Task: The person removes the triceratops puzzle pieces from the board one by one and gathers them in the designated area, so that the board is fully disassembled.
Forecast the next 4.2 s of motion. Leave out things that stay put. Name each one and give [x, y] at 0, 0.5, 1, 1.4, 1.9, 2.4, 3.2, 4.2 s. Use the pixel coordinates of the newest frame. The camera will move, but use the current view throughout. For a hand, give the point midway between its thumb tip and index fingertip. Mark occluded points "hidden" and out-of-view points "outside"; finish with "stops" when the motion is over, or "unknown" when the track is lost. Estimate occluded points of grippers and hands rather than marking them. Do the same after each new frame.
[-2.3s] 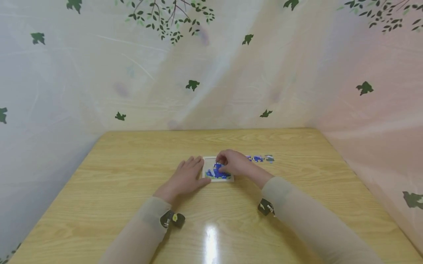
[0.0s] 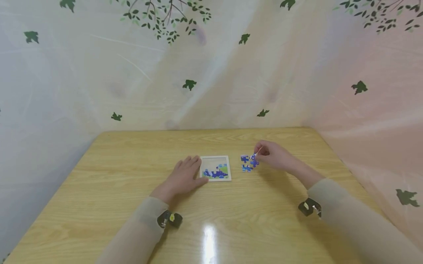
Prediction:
dark blue puzzle piece with four tabs: [254, 161] [258, 167] stops
right hand: [255, 157] [260, 161] [258, 164] [258, 165] [258, 165] [258, 162] [232, 160] [222, 167]

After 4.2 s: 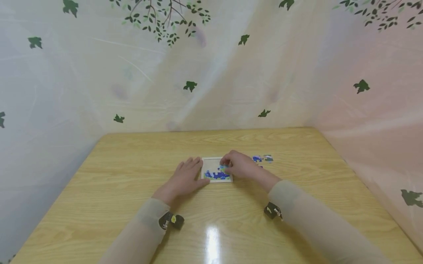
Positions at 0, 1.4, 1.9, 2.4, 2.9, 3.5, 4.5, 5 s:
light green and pale blue puzzle piece: [224, 169] [235, 161] [261, 158] [270, 162] [270, 168] stops
right hand: [223, 168] [237, 162] [262, 158] [272, 161] [273, 166] [273, 168] [272, 165] [257, 158]

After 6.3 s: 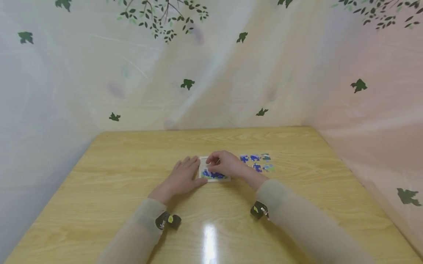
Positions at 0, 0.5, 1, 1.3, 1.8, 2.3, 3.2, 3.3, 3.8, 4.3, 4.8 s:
blue and green corner puzzle piece: [206, 174] [205, 174] [206, 174] [206, 174] [205, 173] [209, 167] [243, 162] [244, 163] [248, 173] [247, 176] [248, 178]
right hand: [208, 167] [206, 173] [206, 173] [207, 173] [207, 170] [211, 162] [244, 158] [246, 160] [249, 169] [248, 172] [248, 174]

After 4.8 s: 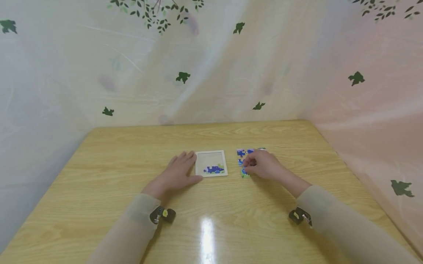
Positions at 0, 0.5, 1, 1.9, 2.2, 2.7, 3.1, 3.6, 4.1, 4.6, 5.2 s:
right hand: [244, 169] [244, 170] [244, 167] [216, 164] [213, 165] [212, 168] [212, 171] [213, 171] [213, 171] [213, 168] [215, 159]

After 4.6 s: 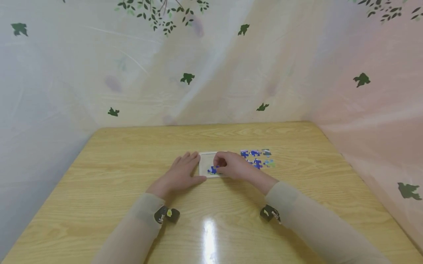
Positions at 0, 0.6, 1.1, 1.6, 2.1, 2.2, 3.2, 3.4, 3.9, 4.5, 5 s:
wide dark blue edge puzzle piece: [213, 170] [215, 162] [233, 159] [257, 162] [261, 172] stops
right hand: [217, 169] [219, 159] [237, 157] [259, 160] [264, 170] [264, 171] [263, 172] [262, 172] [263, 170] [247, 159] [231, 160]

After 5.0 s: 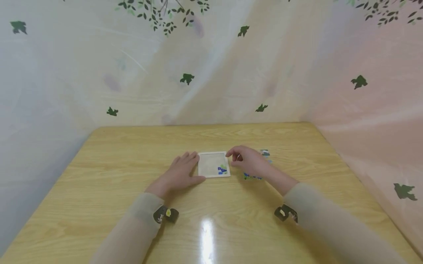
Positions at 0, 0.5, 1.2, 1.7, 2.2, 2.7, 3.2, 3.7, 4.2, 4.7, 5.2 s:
blue and yellow-green corner puzzle piece: [222, 169] [222, 169] [222, 170] [222, 169] [225, 166] [243, 162] [265, 164] [275, 171] [274, 175] stops
right hand: [230, 160] [223, 166] [223, 169] [223, 168] [225, 162] [243, 158] [266, 160] [275, 167] [274, 170] stops

